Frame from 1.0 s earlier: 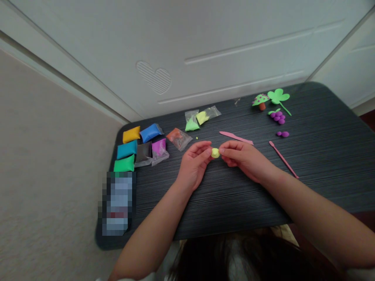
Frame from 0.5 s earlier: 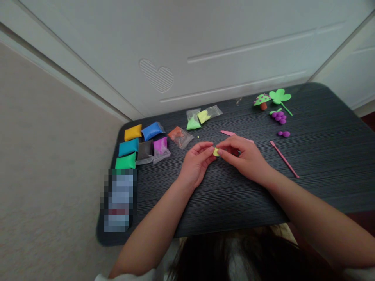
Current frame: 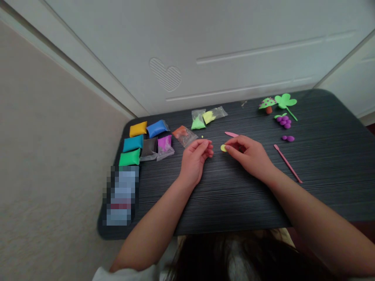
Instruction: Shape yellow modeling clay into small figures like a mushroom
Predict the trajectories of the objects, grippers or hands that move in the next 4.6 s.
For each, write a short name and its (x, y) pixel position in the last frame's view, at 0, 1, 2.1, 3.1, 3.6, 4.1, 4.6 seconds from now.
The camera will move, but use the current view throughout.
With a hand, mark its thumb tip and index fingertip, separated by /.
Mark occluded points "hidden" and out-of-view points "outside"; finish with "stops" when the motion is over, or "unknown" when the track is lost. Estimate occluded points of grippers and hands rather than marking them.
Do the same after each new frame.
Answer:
small yellow-capped clay mushroom: (224, 148) (236, 140) (265, 133) (269, 136) (269, 123) stops
left hand: (208, 142)/(211, 143) (203, 141)/(205, 142) (206, 143)/(209, 144) (208, 143)/(210, 145) (207, 143)/(210, 145) (207, 143)/(210, 145) (192, 136)/(194, 135)
right hand: (227, 148)/(225, 148) (241, 138)/(238, 139) (275, 120)/(275, 122) (272, 140)/(266, 140) (268, 121)/(268, 117) (268, 119)/(268, 115) (280, 120)/(277, 126)

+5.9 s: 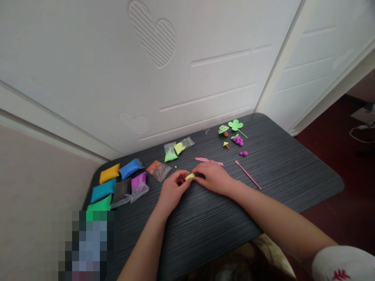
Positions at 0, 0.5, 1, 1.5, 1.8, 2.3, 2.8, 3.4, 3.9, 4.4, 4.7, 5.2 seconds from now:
pink plastic clay knife: (208, 160) (205, 160) (193, 173) (190, 177) (190, 177) (190, 175) (184, 177) (180, 182) (190, 170) (183, 171) stops
yellow clay roll: (190, 176) (188, 179) (186, 179) (186, 180) (186, 179) (188, 178) (185, 178) (174, 180) (181, 181) (179, 182) (173, 184) hidden
left hand: (193, 179)/(192, 175) (192, 182)/(193, 180) (189, 180)/(190, 179) (189, 180)/(189, 180) (189, 179)/(189, 179) (189, 180)/(189, 179) (189, 180)/(189, 181) (177, 181)/(180, 177) (184, 183)/(185, 178) (185, 183)/(185, 178) (181, 177)/(185, 173) (188, 172)/(196, 172)
right hand: (194, 179)/(192, 176) (208, 161)/(209, 164) (197, 174)/(200, 174) (196, 180)/(200, 181) (197, 183)/(201, 184) (199, 182)/(198, 182) (198, 182)/(199, 183) (195, 180)/(201, 184) (202, 166)/(201, 161) (191, 177)/(189, 177) (194, 172)/(195, 172) (194, 173)/(191, 166)

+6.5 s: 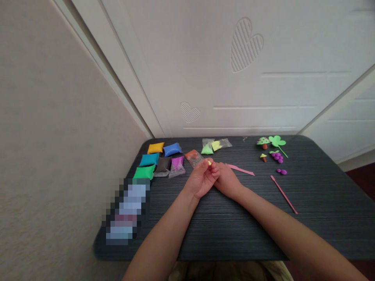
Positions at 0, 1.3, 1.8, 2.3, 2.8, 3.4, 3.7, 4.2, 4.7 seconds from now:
small yellow clay piece: (210, 163) (238, 168) (237, 172) (239, 175) (244, 166) (243, 167) (242, 172) (242, 167) (242, 170)
left hand: (209, 160)/(212, 163) (224, 163)/(234, 173) stops
right hand: (206, 175)/(206, 169) (240, 172)/(232, 165) (236, 173)/(235, 172) (235, 176)/(239, 179) (245, 168)/(238, 160) (244, 170)/(238, 165) (239, 174)/(242, 174) (242, 171)/(236, 164) (241, 173)/(238, 171)

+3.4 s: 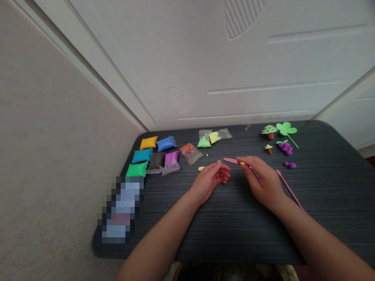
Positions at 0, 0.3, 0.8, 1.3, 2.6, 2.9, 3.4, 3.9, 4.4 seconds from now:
small yellow clay piece: (243, 163) (241, 170) (241, 163) (241, 167) (241, 164) (238, 174) stops
right hand: (243, 167)/(236, 161) (237, 172)/(241, 172) (242, 168)/(234, 160) (239, 171)/(236, 168) (245, 169)/(233, 158) (233, 177)/(238, 177) (237, 174)/(235, 179) (236, 175)/(233, 171) (234, 176)/(234, 173)

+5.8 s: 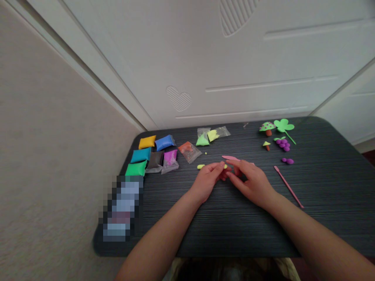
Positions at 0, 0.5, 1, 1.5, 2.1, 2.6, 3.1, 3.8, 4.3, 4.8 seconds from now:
small yellow clay piece: (226, 166) (226, 165) (226, 166) (226, 169) (221, 166) (223, 164) (222, 167) (218, 162) (223, 162) (224, 165)
left hand: (225, 163)/(232, 170) (226, 164)/(228, 167) (227, 166)/(232, 162) (230, 171)/(228, 167) (227, 168)/(222, 167) (225, 163)/(230, 164) (229, 170)/(224, 167) (216, 156)/(220, 169) (224, 163)/(227, 162) (228, 169)/(226, 163)

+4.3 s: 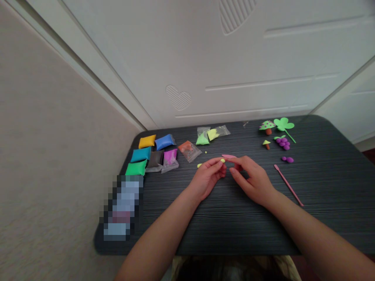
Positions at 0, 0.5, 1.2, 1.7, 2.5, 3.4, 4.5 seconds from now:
small yellow clay piece: (223, 161) (223, 163) (228, 167) hidden hidden (225, 165) hidden
left hand: (224, 162)/(227, 161) (228, 167)/(225, 162) (229, 167)/(231, 165) (229, 168)/(232, 166) (230, 168)/(234, 167) (226, 164)/(231, 164) (225, 164)/(226, 163)

